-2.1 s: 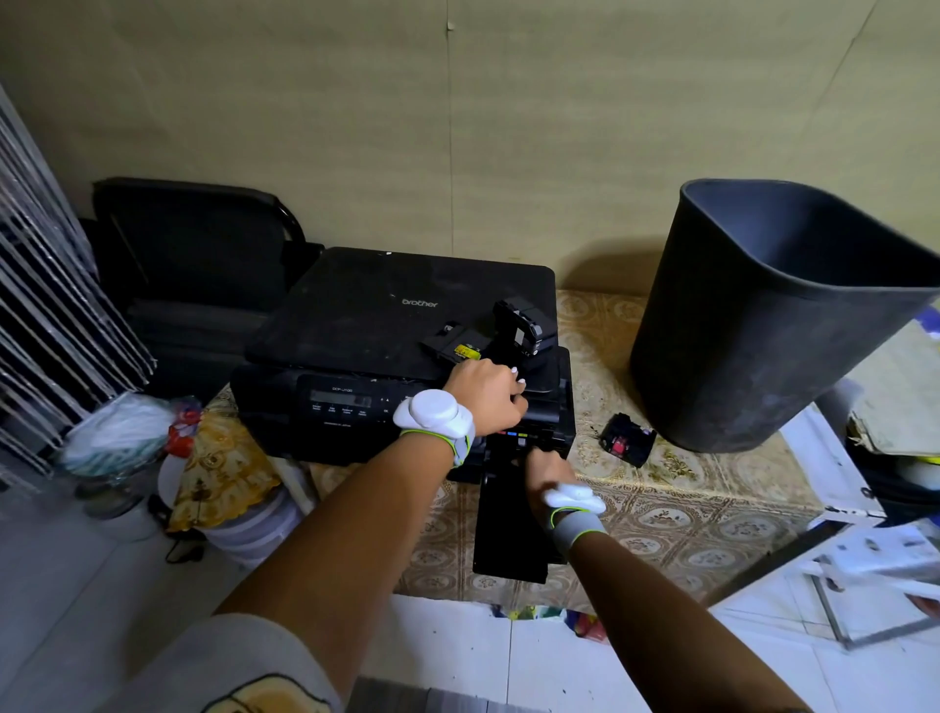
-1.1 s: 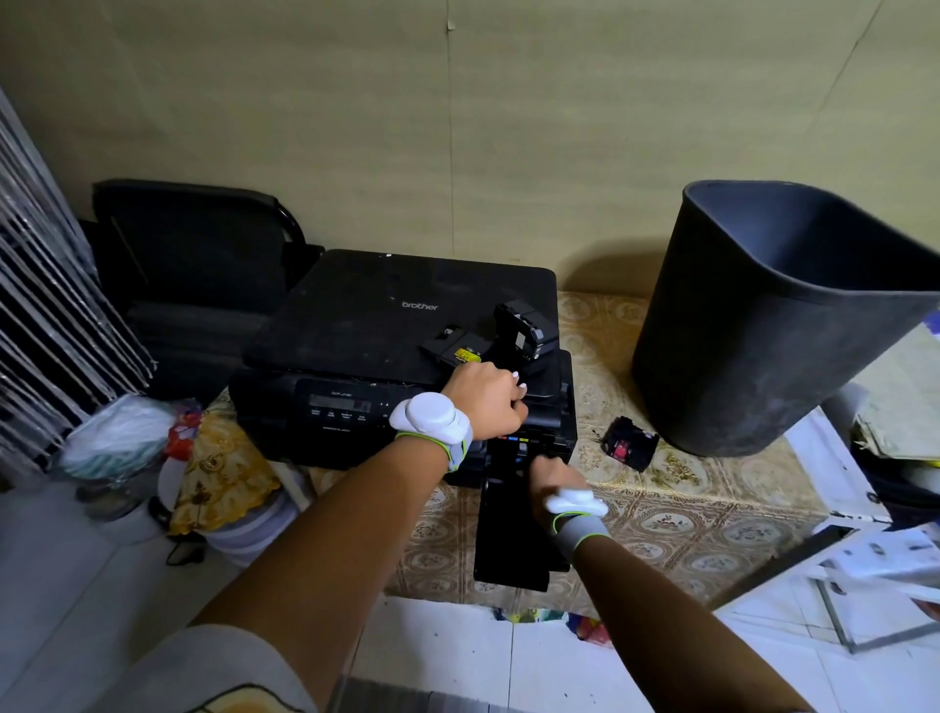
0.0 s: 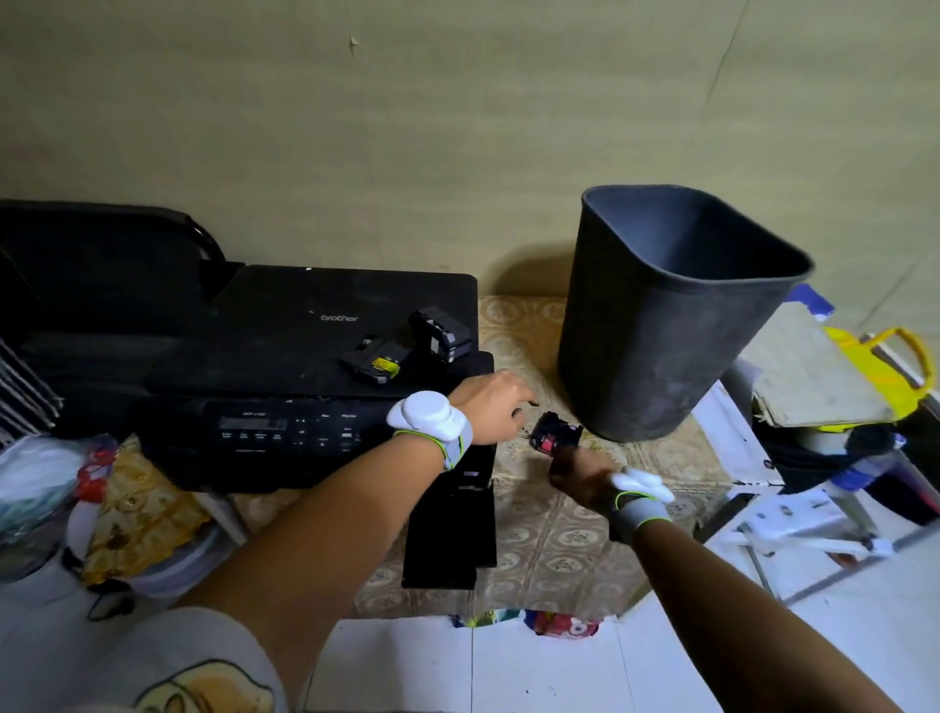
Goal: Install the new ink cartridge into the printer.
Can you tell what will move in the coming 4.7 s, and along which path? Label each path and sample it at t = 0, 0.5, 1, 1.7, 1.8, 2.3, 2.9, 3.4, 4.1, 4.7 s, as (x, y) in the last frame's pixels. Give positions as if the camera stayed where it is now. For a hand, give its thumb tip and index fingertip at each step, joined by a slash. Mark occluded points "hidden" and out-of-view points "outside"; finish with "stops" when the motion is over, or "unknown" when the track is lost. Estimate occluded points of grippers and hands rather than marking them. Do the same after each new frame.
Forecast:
black ink cartridge with magenta label: (554, 435) (554, 435) (545, 434) (552, 468) (544, 477) (474, 506) (427, 501) (415, 491) (424, 499) (430, 506)
left hand: (517, 406)/(535, 395) (528, 419)/(536, 409) (521, 422)/(531, 410) (523, 452)/(543, 439) (517, 460)/(538, 448) (442, 473)/(423, 483) (419, 495)/(390, 494) (421, 472)/(410, 469) (416, 483)/(408, 476) (404, 496)/(397, 489)
right hand: (553, 475)/(553, 471) (554, 464)/(571, 428) (540, 456)/(557, 428) (544, 493)/(563, 469) (535, 503)/(556, 479) (471, 533)/(481, 497) (424, 528)/(442, 475) (428, 522)/(452, 471) (444, 524)/(452, 497) (454, 497)/(451, 495)

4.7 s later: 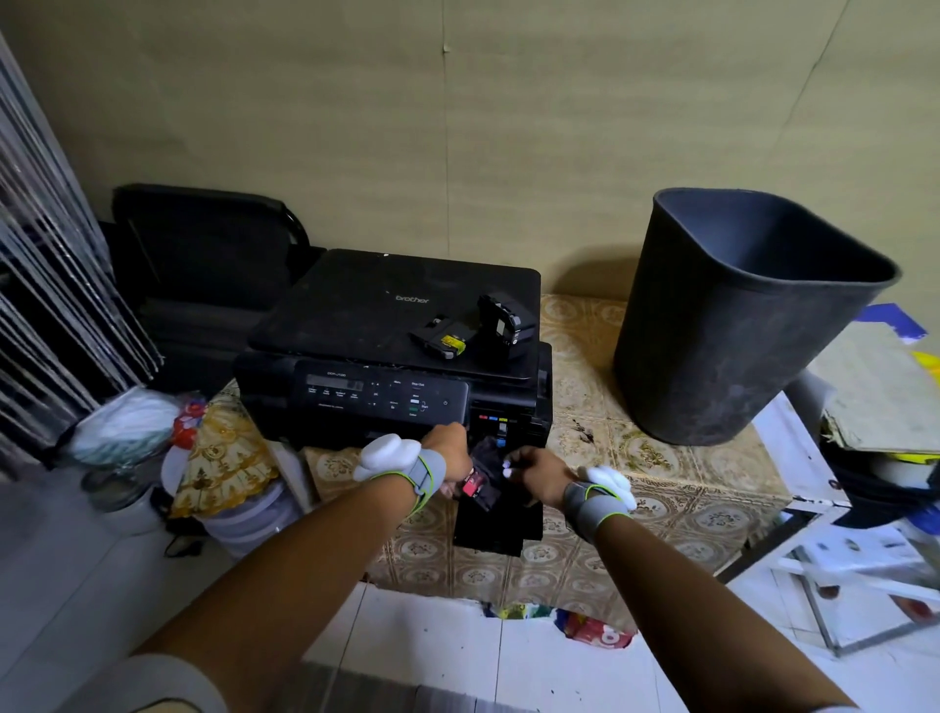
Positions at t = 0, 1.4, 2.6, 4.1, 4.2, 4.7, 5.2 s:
black ink cartridge with magenta label: (485, 476) (478, 469) (478, 439) (483, 442) stops
left hand: (462, 463)/(455, 458) (461, 479)/(456, 459) (475, 461)/(458, 464) (479, 464)/(463, 459) (478, 462)/(464, 456) (483, 455)/(467, 444) (489, 455)/(475, 458)
right hand: (507, 472)/(504, 470) (504, 472)/(506, 458) (508, 468)/(517, 469) (516, 463)/(509, 441) stops

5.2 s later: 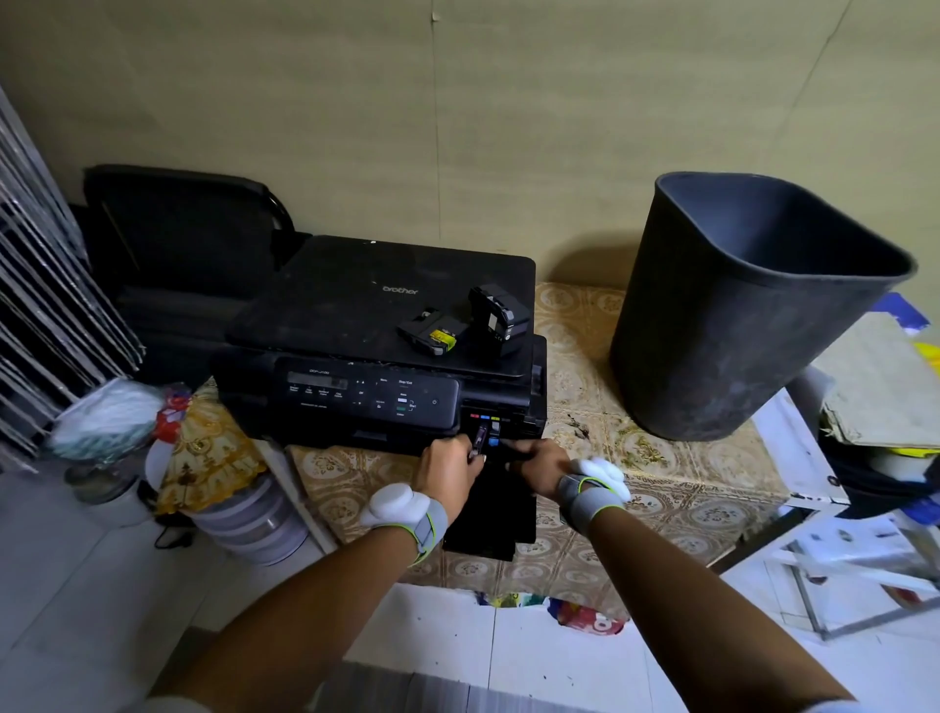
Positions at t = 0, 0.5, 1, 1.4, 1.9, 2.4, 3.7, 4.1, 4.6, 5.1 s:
left hand: (480, 455)/(466, 458) (480, 457)/(466, 461) (480, 451)/(467, 457) (474, 439)/(473, 439) (467, 434)/(466, 433) (470, 436)/(468, 432) (472, 453)/(464, 431) (483, 432)/(487, 380) (470, 393)/(484, 365) (465, 398)/(484, 369)
right hand: (507, 465)/(503, 441) (500, 461)/(503, 440) (502, 462)/(504, 441) (503, 467)/(504, 444) (504, 459)/(505, 465) (495, 454)/(509, 463) (490, 454)/(513, 463) (481, 452)/(510, 463) (490, 449)/(505, 453) (481, 450)/(503, 453)

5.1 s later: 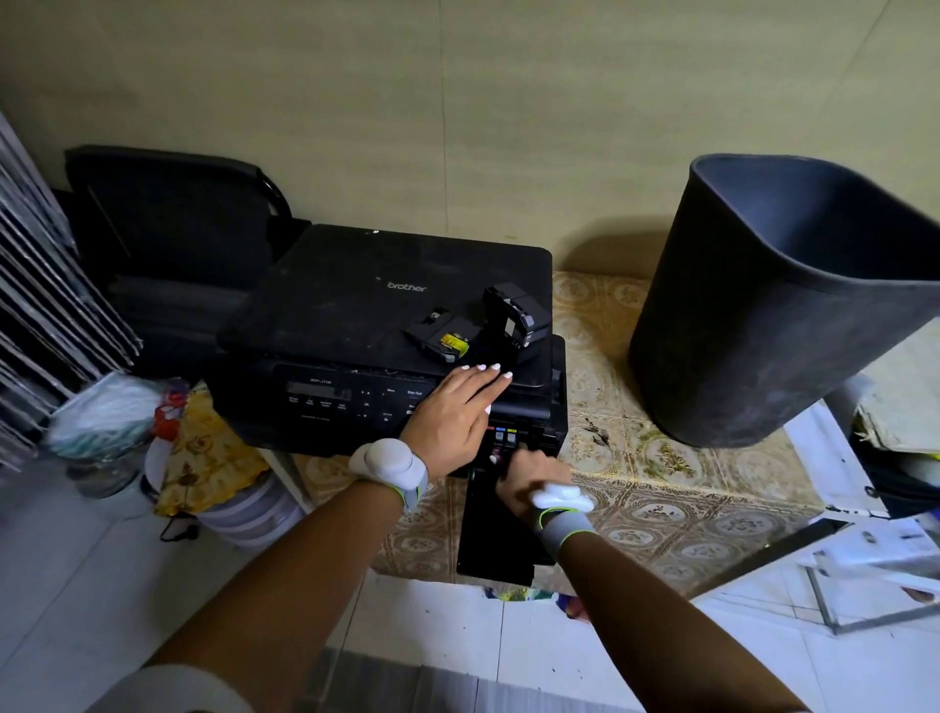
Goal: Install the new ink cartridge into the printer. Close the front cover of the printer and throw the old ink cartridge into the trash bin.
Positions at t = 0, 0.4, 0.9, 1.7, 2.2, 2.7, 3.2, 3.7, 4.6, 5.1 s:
black printer front cover: (496, 544) (496, 544) (496, 544) (516, 541) (518, 496) (511, 456) (510, 452) stops
left hand: (480, 409)/(500, 377) (477, 411)/(500, 376) (477, 413)/(500, 377) (498, 580)/(510, 524) (481, 514)/(494, 482) (493, 433)/(499, 361) (495, 417)/(506, 353) (496, 411)/(508, 350) (492, 365)/(499, 329) (469, 354)/(429, 305)
right hand: (495, 461)/(518, 463) (497, 455)/(523, 466) (515, 483)/(523, 475) (552, 566)/(539, 518) (541, 517)/(538, 475) (557, 451)/(569, 417) (538, 434)/(539, 383) (537, 433)/(538, 402) (536, 368)/(562, 360) (507, 340)/(547, 309)

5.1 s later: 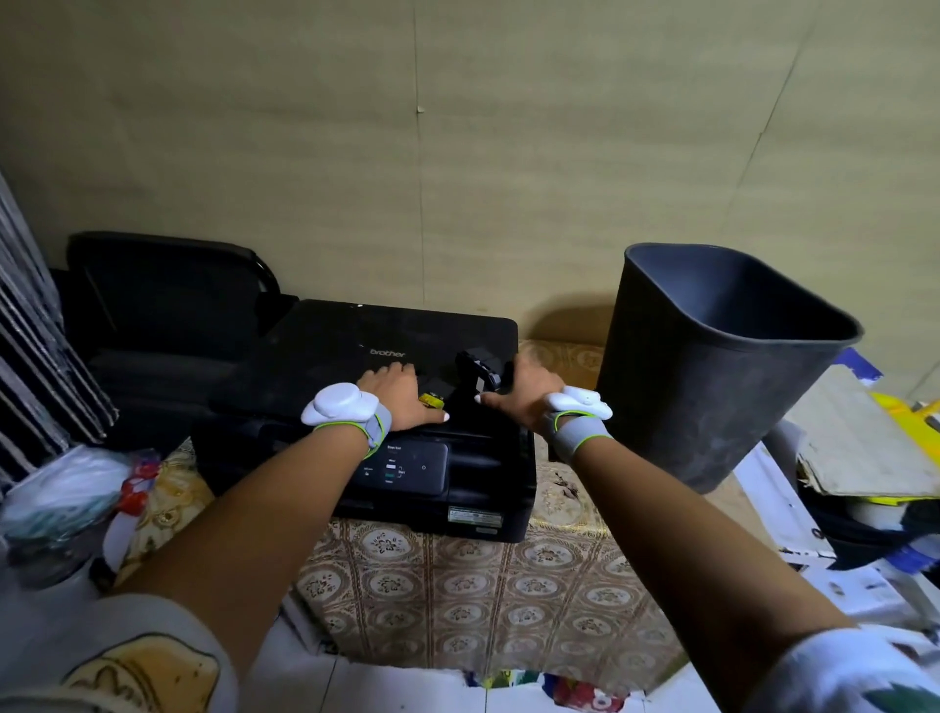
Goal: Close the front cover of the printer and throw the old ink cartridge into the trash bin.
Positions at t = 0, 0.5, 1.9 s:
black ink cartridge stack with white marking: (482, 373) (482, 374) (737, 331)
left hand: (445, 411)/(408, 367) (446, 405)/(412, 367) (724, 312)/(689, 280)
right hand: (478, 397)/(513, 370) (484, 392)/(511, 371) (724, 326)/(750, 325)

